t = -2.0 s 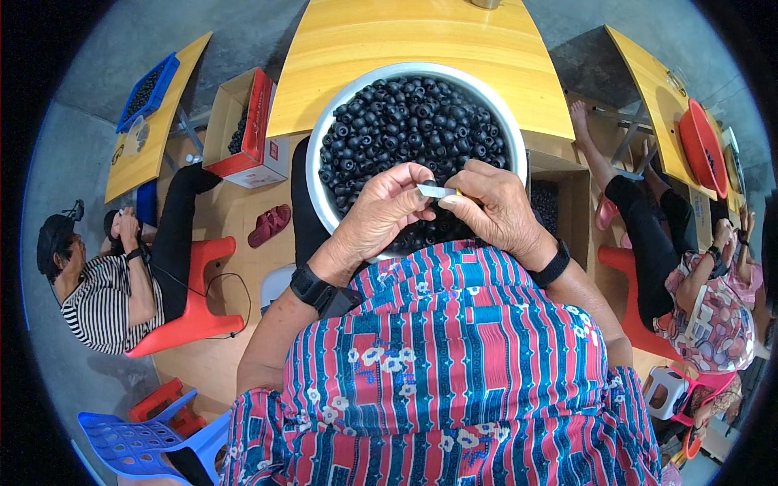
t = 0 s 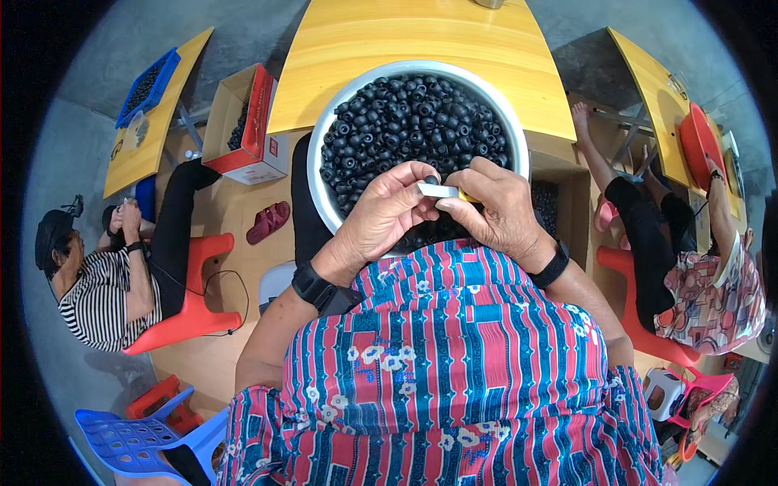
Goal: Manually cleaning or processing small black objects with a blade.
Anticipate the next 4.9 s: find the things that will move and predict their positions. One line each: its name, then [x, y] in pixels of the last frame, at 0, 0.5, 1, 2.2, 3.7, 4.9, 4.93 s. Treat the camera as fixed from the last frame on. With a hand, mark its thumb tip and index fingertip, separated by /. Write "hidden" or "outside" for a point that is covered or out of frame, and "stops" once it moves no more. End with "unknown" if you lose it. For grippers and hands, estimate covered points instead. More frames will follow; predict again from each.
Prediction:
small knife with yellow handle: [456, 193] [456, 192] [456, 179] [463, 198] [458, 177] [449, 188] [449, 188]
right hand: [443, 205]/[454, 187] [443, 204]/[456, 188] [450, 186]/[464, 181] [448, 194]/[441, 173] [448, 193]/[453, 176] [442, 200]/[454, 189] [442, 199]/[454, 189]

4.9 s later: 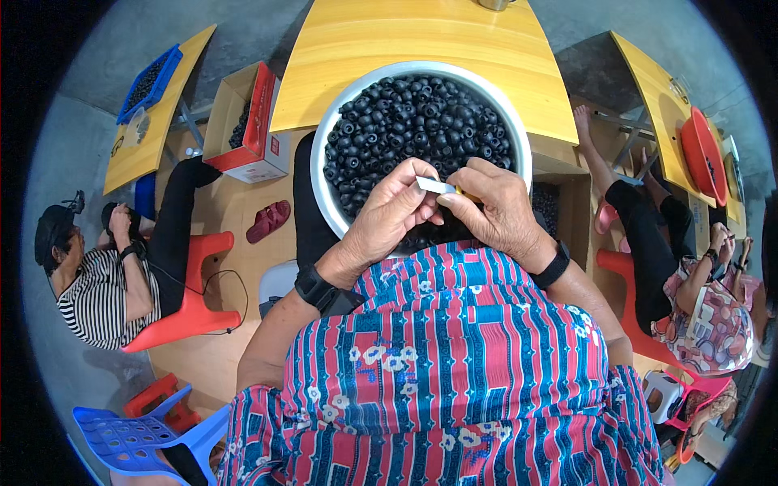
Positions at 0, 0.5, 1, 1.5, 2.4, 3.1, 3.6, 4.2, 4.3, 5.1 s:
small knife with yellow handle: [451, 190] [451, 192] [460, 170] [452, 191] [465, 186] [461, 202] [474, 190] [471, 183] [477, 172] [469, 184]
small black bead: hidden hidden hidden hidden hidden hidden hidden [395, 147] [416, 156] [447, 186]
left hand: [422, 180]/[436, 182] [422, 182]/[438, 182] [422, 179]/[438, 184] [421, 178]/[438, 178] [429, 180]/[442, 180] [429, 190]/[439, 179] [399, 149]/[398, 135] [394, 152]/[393, 134] [417, 167]/[415, 147] [438, 181]/[449, 185]
right hand: [444, 201]/[456, 190] [444, 199]/[452, 190] [457, 178]/[464, 177] [444, 201]/[455, 194] [447, 197]/[440, 167] [456, 196]/[449, 180] [462, 193]/[460, 181] [456, 191]/[460, 178] [456, 179]/[458, 161] [445, 199]/[446, 172]

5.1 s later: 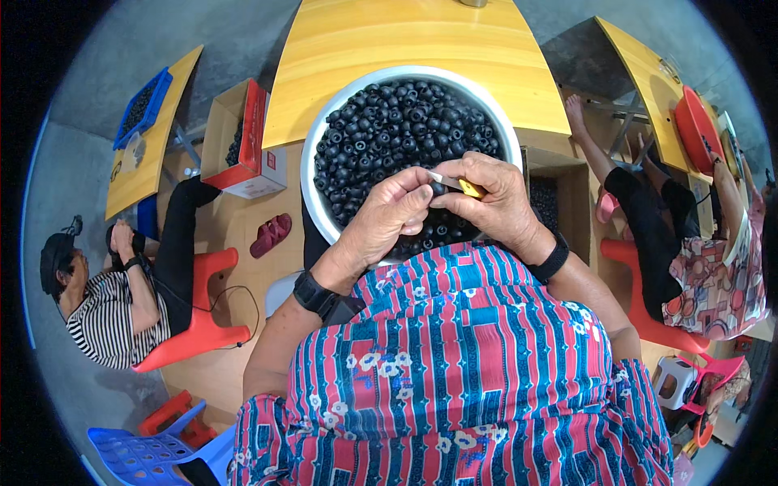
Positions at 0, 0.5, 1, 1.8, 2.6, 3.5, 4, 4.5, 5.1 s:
small knife with yellow handle: [459, 185] [461, 182] [442, 194] [444, 191] [446, 188] [454, 186] [455, 177] [438, 192] [439, 190]
small black bead: [438, 188] [427, 183] [418, 183] [419, 183] [426, 188] [432, 188] [421, 187] [415, 180] [415, 181]
left hand: [427, 184]/[439, 187] [417, 181]/[431, 180] [408, 182]/[422, 187] [408, 179]/[422, 187] [418, 181]/[437, 176] [423, 185]/[437, 188] [413, 180]/[432, 187] [402, 173]/[419, 183] [404, 177]/[421, 183]
right hand: [436, 202]/[435, 174] [436, 197]/[440, 174] [436, 203]/[446, 193] [437, 201]/[447, 192] [432, 204]/[424, 167] [436, 202]/[427, 175] [439, 195]/[443, 179] [433, 205]/[440, 194] [434, 201]/[440, 190]

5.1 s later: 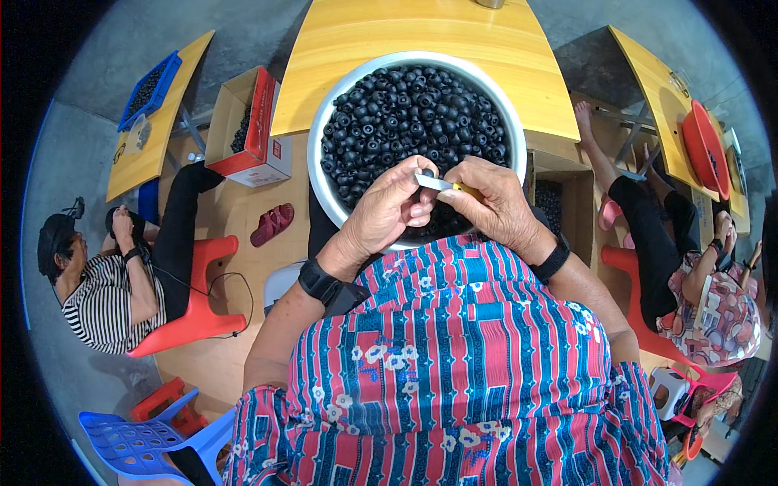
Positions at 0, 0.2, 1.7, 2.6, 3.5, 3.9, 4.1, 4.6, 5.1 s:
small knife with yellow handle: [450, 186] [456, 164] [462, 150] [466, 176] [468, 172] [448, 183] [447, 185] [447, 173] [460, 177]
small black bead: hidden hidden hidden [440, 184] [431, 177] stops
left hand: [416, 170]/[433, 178] [418, 170]/[434, 179] [422, 204]/[430, 187] [428, 177]/[444, 177] [423, 173]/[440, 172] [415, 170]/[429, 173] stops
right hand: [445, 197]/[450, 186] [453, 172]/[459, 171] [466, 164]/[464, 166] [447, 192]/[445, 171] [453, 185]/[450, 168] [441, 197]/[448, 184] [441, 198]/[448, 185] [446, 181]/[451, 175] [448, 191]/[443, 159]

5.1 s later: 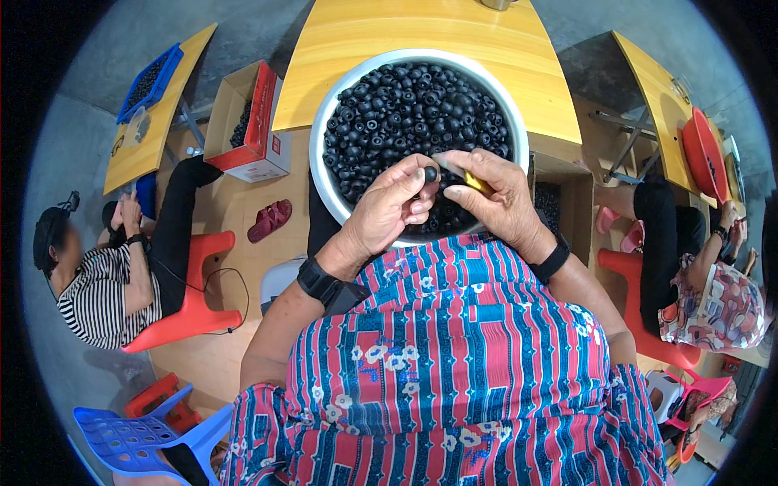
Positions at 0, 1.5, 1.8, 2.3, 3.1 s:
small knife with yellow handle: [464, 176] [452, 184] [460, 166] [467, 147] [475, 163]
left hand: [420, 171]/[439, 170] [419, 173]/[434, 174] [417, 171]/[434, 173] [425, 203]/[431, 197] [424, 191]/[431, 179]
right hand: [452, 190]/[447, 158] [446, 198]/[449, 178] [453, 176]/[458, 162] [469, 161]/[465, 157] [461, 174]/[460, 159]

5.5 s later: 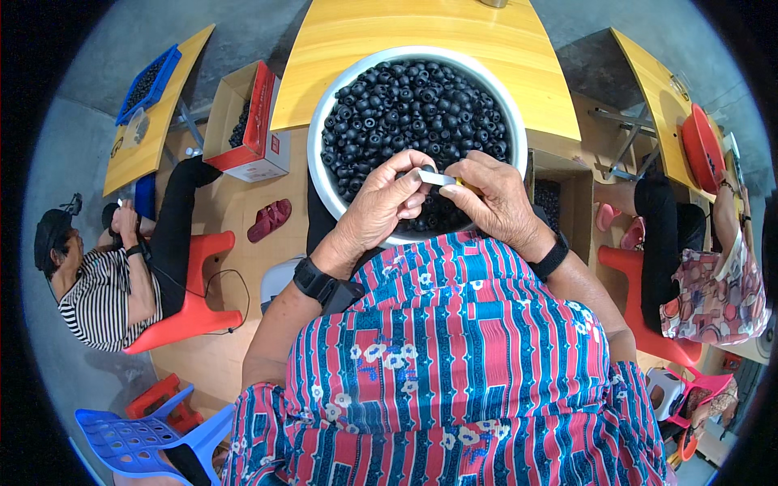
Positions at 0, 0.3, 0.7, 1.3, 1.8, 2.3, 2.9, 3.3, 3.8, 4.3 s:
small knife with yellow handle: [452, 181] [451, 180] [466, 170] [450, 190] [453, 183] [451, 182] [461, 154] [465, 146] stops
left hand: [418, 168]/[433, 170] [419, 171]/[432, 173] [415, 167]/[430, 171] [408, 158]/[426, 163] [412, 162]/[427, 165] [418, 169]/[433, 171] [407, 166]/[424, 166] [387, 154]/[403, 151] [422, 211]/[428, 198] [424, 218]/[430, 204]
right hand: [444, 193]/[453, 180] [445, 187]/[453, 177] [452, 187]/[448, 160] [441, 202]/[424, 157] [444, 197]/[434, 157] [442, 196]/[449, 176] [457, 166]/[462, 157] [465, 158]/[465, 155] stops

